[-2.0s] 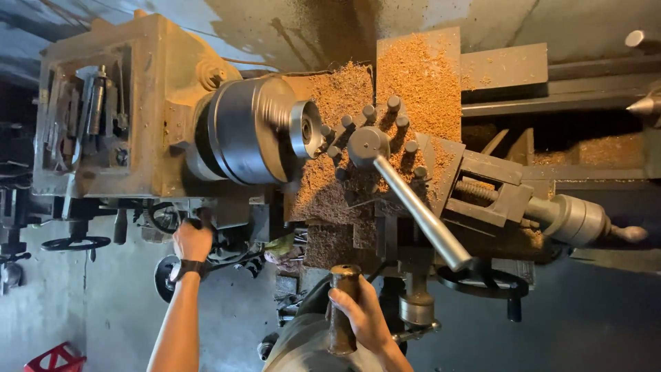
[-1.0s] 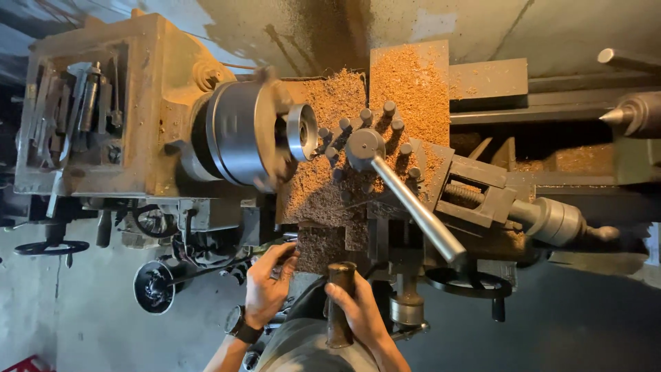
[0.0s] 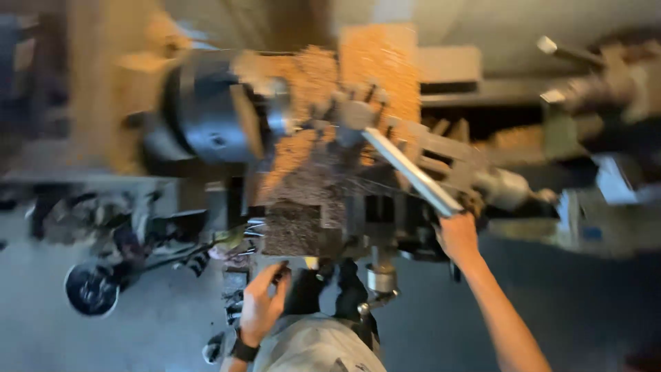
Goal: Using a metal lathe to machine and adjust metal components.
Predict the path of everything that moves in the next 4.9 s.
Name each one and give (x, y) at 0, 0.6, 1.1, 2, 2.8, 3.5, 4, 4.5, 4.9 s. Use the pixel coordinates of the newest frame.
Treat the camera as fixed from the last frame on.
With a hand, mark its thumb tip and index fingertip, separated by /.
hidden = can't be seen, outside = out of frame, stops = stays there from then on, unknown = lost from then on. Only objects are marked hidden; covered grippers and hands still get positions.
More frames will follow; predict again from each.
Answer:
black lathe switch lever: (150, 210) (142, 193) (195, 191) stops
black carriage handwheel: (429, 251) (429, 251) (429, 251) (419, 265) (419, 257) (421, 261) (410, 255) (409, 251) (410, 249)
steel cross-slide crank handle: (379, 301) (379, 301) (379, 301) (356, 299) (359, 294) (373, 295) (383, 291) (380, 294) (373, 292)
left hand: (282, 272)/(280, 260) (155, 198)/(148, 204) (318, 278)/(315, 267) (348, 302)/(342, 301) (357, 301)/(353, 280) (365, 302)/(357, 302) (366, 296)/(358, 296) (368, 299)/(357, 297) (366, 299)/(352, 291)
right hand: (439, 232)/(442, 229) (421, 297)/(424, 285) (474, 276)/(471, 274) (449, 277)/(446, 281) (435, 282)/(430, 281) (440, 254)/(443, 260) (439, 254)/(439, 258) (440, 247)/(435, 251) (445, 245)/(437, 243)

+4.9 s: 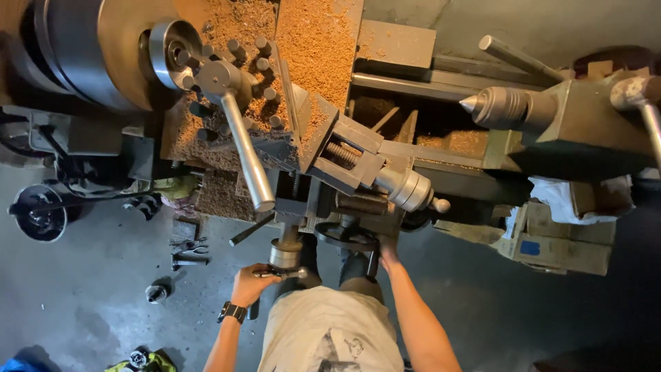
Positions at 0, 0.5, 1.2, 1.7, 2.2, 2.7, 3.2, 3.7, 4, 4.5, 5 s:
black carriage handwheel: (346, 237) (346, 239) (348, 236) (356, 241) (357, 240) (354, 241) (351, 237) (359, 240) (355, 236) (366, 240) (368, 236)
left hand: (278, 278)/(269, 269) (276, 274)/(265, 266) (353, 238)/(345, 246) (342, 239)/(340, 243) (361, 242)/(329, 235) (339, 235)/(335, 239) (350, 238)/(333, 235) (345, 233)/(341, 236) (362, 238)/(335, 230) (354, 228)/(349, 229) (365, 228)/(343, 221)
right hand: (381, 238)/(375, 236) (378, 238)/(375, 231) (353, 247)/(361, 242) (367, 256)/(378, 245) (361, 254)/(372, 249) (368, 256)/(378, 246) (356, 250)/(370, 246) (364, 252)/(372, 247) (357, 248)/(370, 245) (379, 250)/(393, 245) (378, 243)/(393, 243)

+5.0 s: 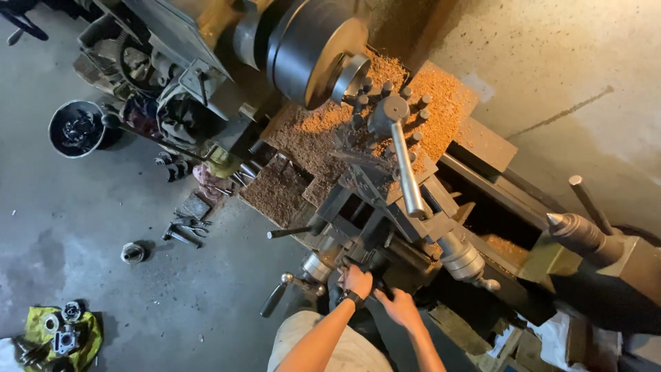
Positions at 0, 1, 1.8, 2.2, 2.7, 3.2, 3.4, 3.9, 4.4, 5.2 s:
black carriage handwheel: (370, 281) (361, 289) (368, 280) (366, 279) (353, 282) (352, 279) (358, 279) (352, 283) (347, 276) (346, 283)
steel cross-slide crank handle: (304, 284) (304, 284) (300, 295) (298, 296) (297, 296) (280, 294) stops
left hand: (368, 272)/(345, 259) (324, 279)/(323, 269) (299, 297)/(284, 266) (295, 301)/(286, 281) (296, 300)/(288, 288) (353, 304)/(356, 283) (355, 294)/(356, 276) (361, 300)/(347, 290) (365, 298)/(358, 286) (351, 298)/(338, 288)
right hand: (380, 291)/(391, 295) (366, 293)/(377, 305) (359, 285)/(372, 291) (361, 286)/(374, 296) (374, 290)/(370, 292) (379, 296)/(374, 298) (381, 295)/(377, 296) (377, 293)/(377, 291) (365, 285)/(360, 284) (371, 288)/(366, 284)

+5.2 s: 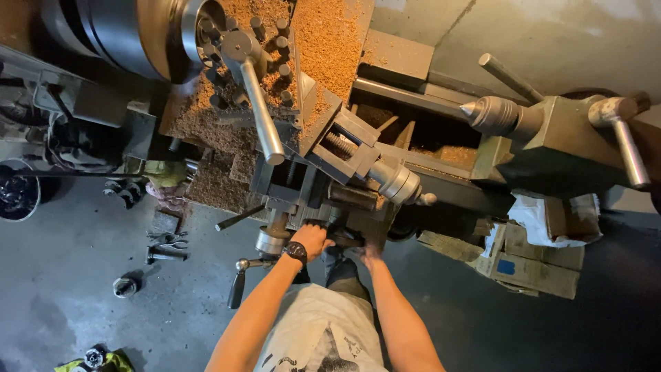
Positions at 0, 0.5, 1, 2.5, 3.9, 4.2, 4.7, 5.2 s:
steel cross-slide crank handle: (262, 262) (262, 262) (262, 262) (262, 262) (262, 262) (262, 262) (255, 248) (254, 251)
left hand: (334, 244)/(321, 239) (345, 246)/(336, 239) (341, 241)/(338, 236) (333, 233)/(320, 229) (297, 240)/(295, 227) (248, 241)/(230, 227) (249, 251)/(238, 235) (248, 254)/(242, 238)
right hand: (365, 231)/(361, 229) (359, 231)/(354, 233) (362, 232)/(357, 232) (357, 224)/(350, 227) (355, 224)/(351, 222) (357, 221)/(354, 217) (359, 217)/(355, 215) (351, 219)/(348, 218)

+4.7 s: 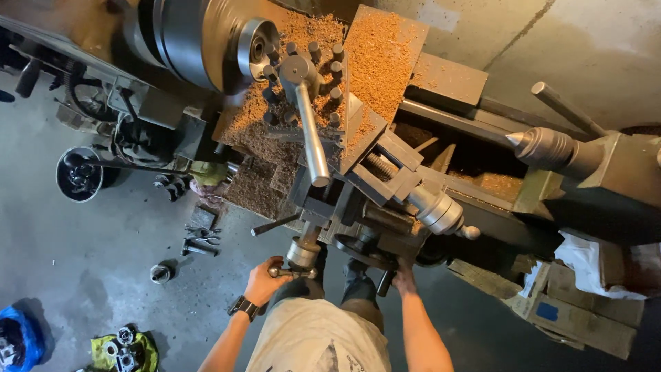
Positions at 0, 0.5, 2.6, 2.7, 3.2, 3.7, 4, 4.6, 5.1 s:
black carriage handwheel: (365, 253) (361, 257) (325, 220) stops
steel cross-slide crank handle: (293, 272) (292, 274) (293, 288) stops
round steel lathe chuck: (200, 39) (200, 39) (200, 39) (200, 39) (200, 39) (200, 39) (200, 39) (179, 38) outside
left hand: (290, 277)/(280, 257) (288, 279)/(284, 261) (129, 143)/(120, 134) (153, 149)/(146, 138) (216, 148)/(205, 132) (216, 151)/(205, 134) (215, 152)/(204, 136) (198, 89)/(178, 58) (232, 81)/(224, 52)
right hand: (398, 253)/(393, 250) (389, 254)/(385, 251) (334, 235)/(330, 222) (343, 225)/(341, 206) (325, 222)/(317, 214) (323, 223)/(317, 217) (322, 223)/(320, 223) (349, 199)/(344, 195) (428, 230)/(439, 226)

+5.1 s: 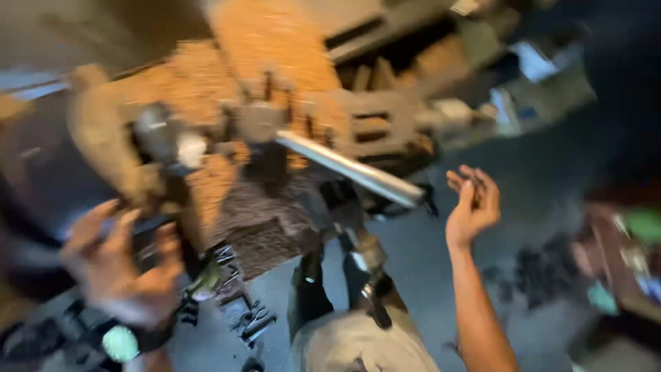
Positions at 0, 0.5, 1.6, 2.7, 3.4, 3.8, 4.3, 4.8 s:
short dark metal cylinder: hidden (421, 182) (336, 361) (117, 218) (285, 326) (427, 175) hidden hidden
black lathe switch lever: (61, 358) (61, 358) (61, 358) hidden hidden hidden (119, 274) (124, 261)
black carriage handwheel: (398, 204) (417, 223) (361, 223) stops
round steel lathe chuck: (67, 165) (139, 161) (112, 217) (152, 208) (73, 188) stops
left hand: (171, 228)/(139, 215) (163, 243)/(140, 232) (236, 269)/(228, 254) (196, 203)/(208, 184) (225, 260)/(229, 247) (294, 259)/(305, 256) (142, 266)/(128, 277) (140, 263)/(146, 277)
right hand: (465, 189)/(472, 177) (441, 235)/(458, 215) (330, 366)/(328, 333) outside (278, 308)/(281, 291) (404, 201)/(400, 181) (415, 211)/(408, 187) (374, 276)/(366, 260)

